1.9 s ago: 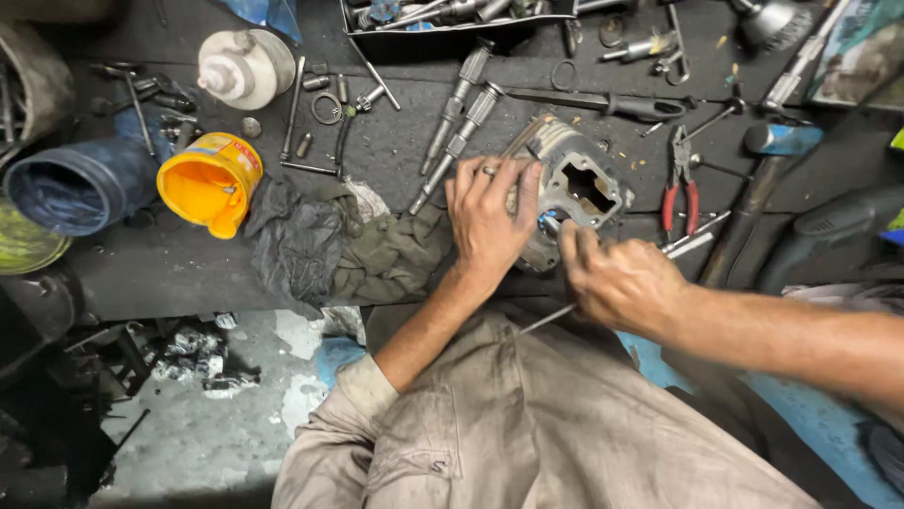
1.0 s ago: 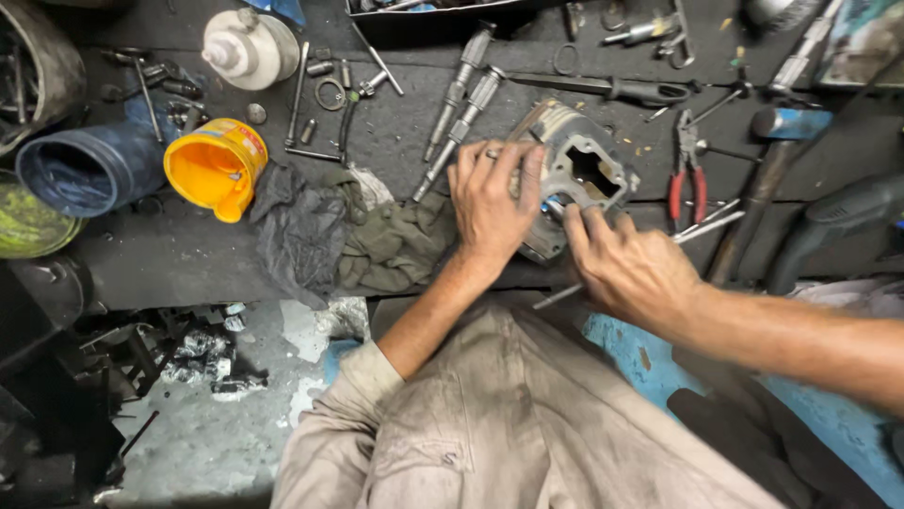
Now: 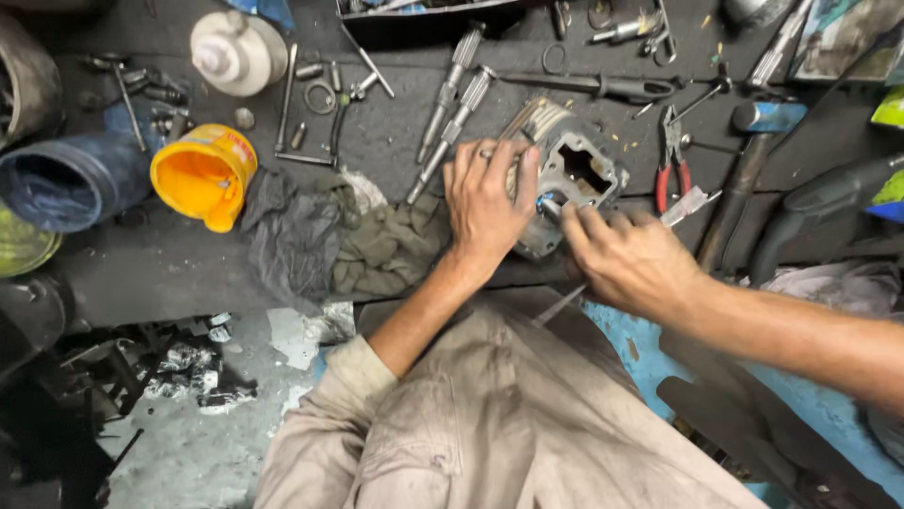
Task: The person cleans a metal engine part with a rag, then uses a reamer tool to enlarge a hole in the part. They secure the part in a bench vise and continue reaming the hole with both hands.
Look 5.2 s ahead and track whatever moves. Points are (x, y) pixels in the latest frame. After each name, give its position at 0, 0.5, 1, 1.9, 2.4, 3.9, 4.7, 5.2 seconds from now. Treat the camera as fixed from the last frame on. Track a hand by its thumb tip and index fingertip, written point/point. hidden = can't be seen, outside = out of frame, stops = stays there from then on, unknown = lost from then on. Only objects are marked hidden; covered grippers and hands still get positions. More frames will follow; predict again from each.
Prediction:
metal engine cylinder head: (562, 175) (566, 177) (568, 180) (570, 179) (578, 187) (574, 178) (579, 182) (585, 182)
T-handle reamer with blue collar: (586, 240) (590, 245) (591, 237) (594, 240) (600, 253) (603, 241) stops
left hand: (533, 154)/(526, 150) (539, 164)/(531, 160) (538, 159)/(532, 153) (541, 155)/(533, 152) (550, 179)/(546, 172) (546, 153)/(536, 149) (549, 160)/(542, 154) (558, 166)/(550, 162)
right hand: (595, 250)/(576, 196) (580, 242)/(573, 218) (599, 255)/(588, 207) (616, 270)/(590, 213) (597, 280)/(599, 238) (632, 289)/(608, 218) (628, 244)/(627, 189) (615, 266)/(595, 212)

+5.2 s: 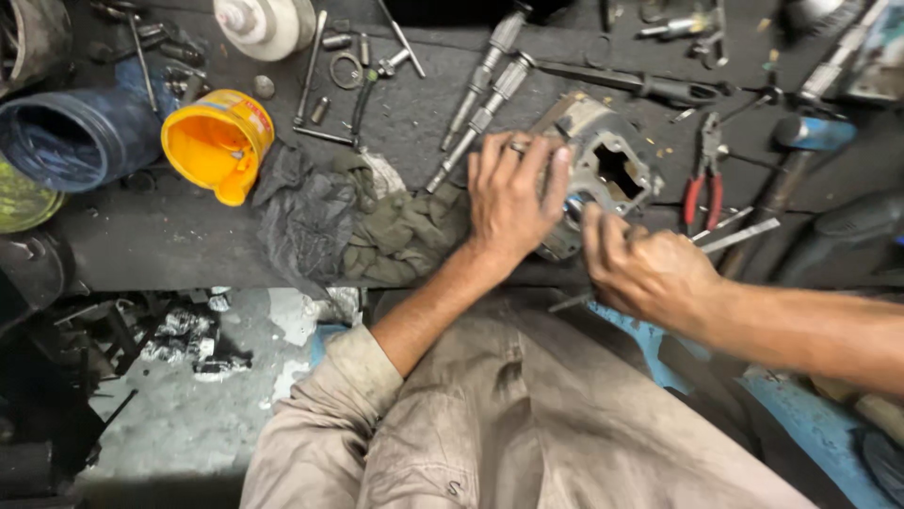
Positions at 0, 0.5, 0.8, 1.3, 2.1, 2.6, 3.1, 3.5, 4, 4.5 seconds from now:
metal engine cylinder head: (593, 173) (591, 168) (580, 158) (567, 152) (512, 145) (487, 139) (510, 151) (535, 166) (516, 142) (508, 168)
T-handle reamer with blue collar: (610, 238) (614, 237) (715, 311) (734, 254) (719, 222) (749, 230) stops
small engine valve: (742, 156) (742, 156) (742, 156) (742, 156) (742, 156) (742, 156) (742, 156) (742, 156) (748, 125) (635, 181)
left hand: (565, 153)/(557, 148) (563, 143)/(551, 134) (549, 119)/(540, 112) (529, 105)/(519, 92) (471, 99)/(465, 88) (444, 92)/(434, 71) (458, 124)/(451, 112) (478, 134)/(474, 121) (480, 99)/(458, 121) (475, 210)/(456, 206)
right hand: (615, 267)/(600, 207) (634, 204)/(568, 208) (811, 383)/(750, 339) (692, 268)/(678, 267) (669, 234)/(679, 201) (541, 212)/(545, 170) (589, 188)/(608, 119) (568, 177)/(575, 141) (730, 90)/(736, 102) (608, 193)/(627, 146)

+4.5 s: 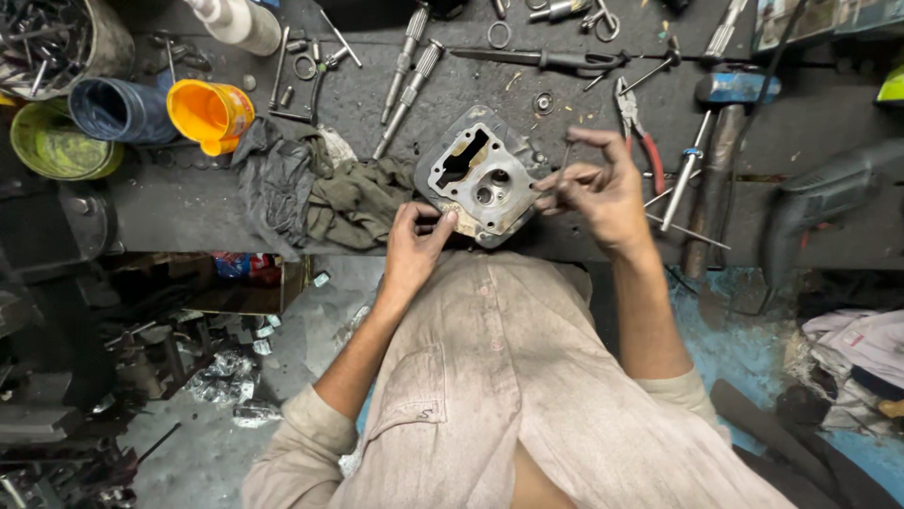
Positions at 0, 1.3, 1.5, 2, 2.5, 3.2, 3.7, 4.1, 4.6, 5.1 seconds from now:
metal engine cylinder head: (480, 178) (510, 172) (507, 153) (524, 114) (513, 103) (503, 104) (506, 99) (501, 95) (502, 98) (499, 105)
small engine valve: (566, 158) (544, 140) (543, 106) hidden hidden hidden hidden hidden hidden hidden
left hand: (451, 215)/(439, 216) (519, 196)/(549, 241) (527, 175)/(548, 215) (537, 101)/(529, 73) (522, 91)/(521, 66) (486, 152)/(498, 59) (487, 146)/(505, 57) (517, 160)/(495, 56) (515, 159)/(497, 60) (511, 158)/(499, 69)
right hand: (560, 182)/(573, 142) (545, 171)/(547, 123) (540, 132)/(547, 81) (538, 60)/(538, 54) (524, 49)/(528, 58) (523, 41)/(512, 40) (521, 42)/(516, 35) (520, 26)/(514, 43) (510, 32)/(509, 40) (519, 32)/(513, 35)

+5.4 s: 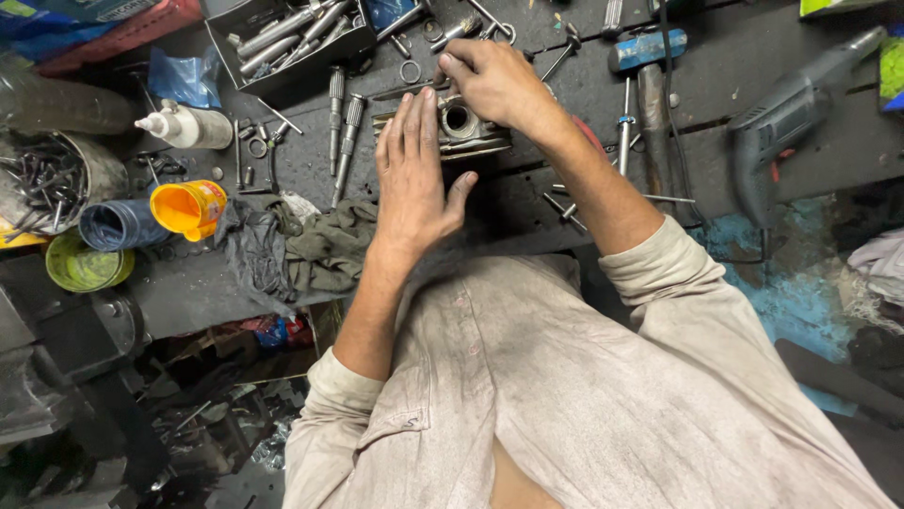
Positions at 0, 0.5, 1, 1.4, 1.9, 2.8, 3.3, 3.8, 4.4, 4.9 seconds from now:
left hand: (473, 177)/(426, 94) (433, 178)/(429, 98) (483, 172)/(427, 97) (440, 176)/(429, 97) (476, 179)/(427, 97) (445, 183)/(427, 98) (457, 183)/(422, 101) (468, 179)/(423, 104) (446, 175)/(425, 100) (429, 182)/(422, 102)
right hand: (444, 58)/(444, 69) (443, 69)/(447, 67) (444, 56)/(448, 64) (437, 68)/(448, 68) (437, 75)/(441, 66) (430, 73)/(428, 62) (432, 76)/(426, 70) (435, 82)/(428, 76) (438, 73)/(439, 68) (438, 71)/(442, 71)

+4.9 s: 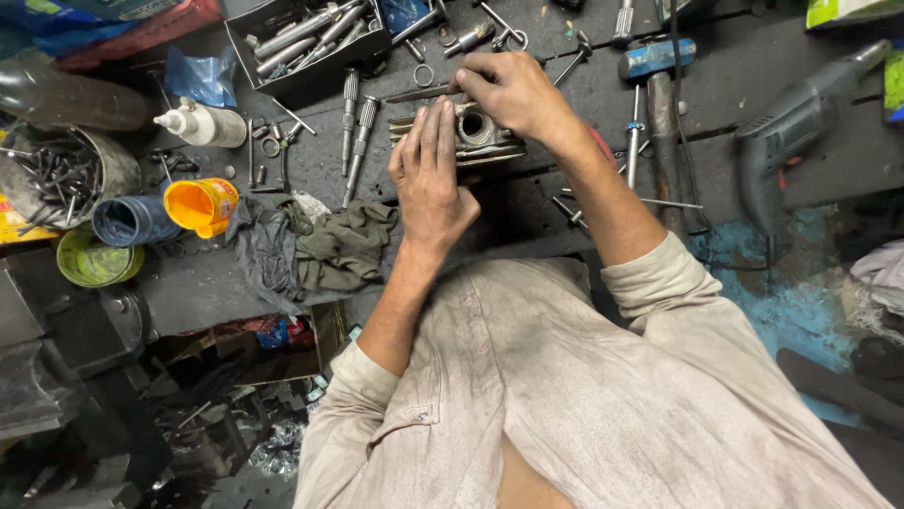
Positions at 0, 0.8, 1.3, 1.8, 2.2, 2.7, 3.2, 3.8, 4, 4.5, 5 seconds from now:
left hand: (446, 184)/(443, 106) (471, 183)/(445, 108) (455, 184)/(444, 107) (456, 181)/(446, 107) (445, 189)/(447, 110) (481, 183)/(443, 105) (445, 168)/(446, 93) (463, 171)/(445, 104) (441, 173)/(445, 94) (451, 171)/(448, 95) (488, 159)/(443, 100)
right hand: (459, 76)/(461, 76) (460, 75)/(459, 66) (462, 77)/(460, 72) (460, 80)/(461, 75) (461, 77)/(466, 71) (463, 69)/(466, 72) (467, 60)/(464, 62) (481, 60)/(466, 63) (475, 62)/(463, 65) (476, 66)/(462, 67) (463, 62)/(455, 55)

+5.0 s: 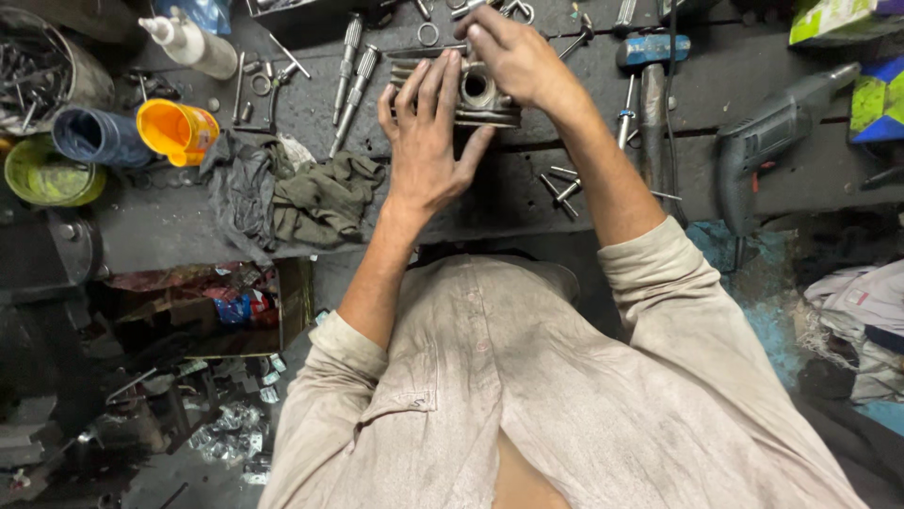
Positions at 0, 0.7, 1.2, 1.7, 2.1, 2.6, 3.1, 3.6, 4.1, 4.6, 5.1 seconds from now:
metal engine cylinder head: (459, 93) (451, 173) (450, 173) (450, 170) (442, 178) (456, 142) (460, 141) (457, 150) (466, 158) (479, 162) (482, 163)
T-handle reamer with blue collar: (621, 141) (621, 141) (621, 141) (621, 141) (621, 141) (613, 159) (654, 155) (558, 186) (470, 202) (460, 184) (462, 176)
small engine valve: hidden (463, 166) (519, 136) (568, 110) (604, 90) (598, 70) stops
left hand: (487, 132)/(451, 62) (444, 205)/(428, 194) (446, 205)/(423, 194) (446, 208)/(419, 188) (410, 185)/(383, 140) (437, 144)/(399, 96) (479, 217)/(432, 128) (449, 190)/(413, 126) (420, 114)/(419, 95) (442, 117)/(446, 109) (454, 128)/(456, 120)
right hand: (473, 32)/(465, 26) (469, 193)/(463, 176) (455, 186)/(463, 173) unknown

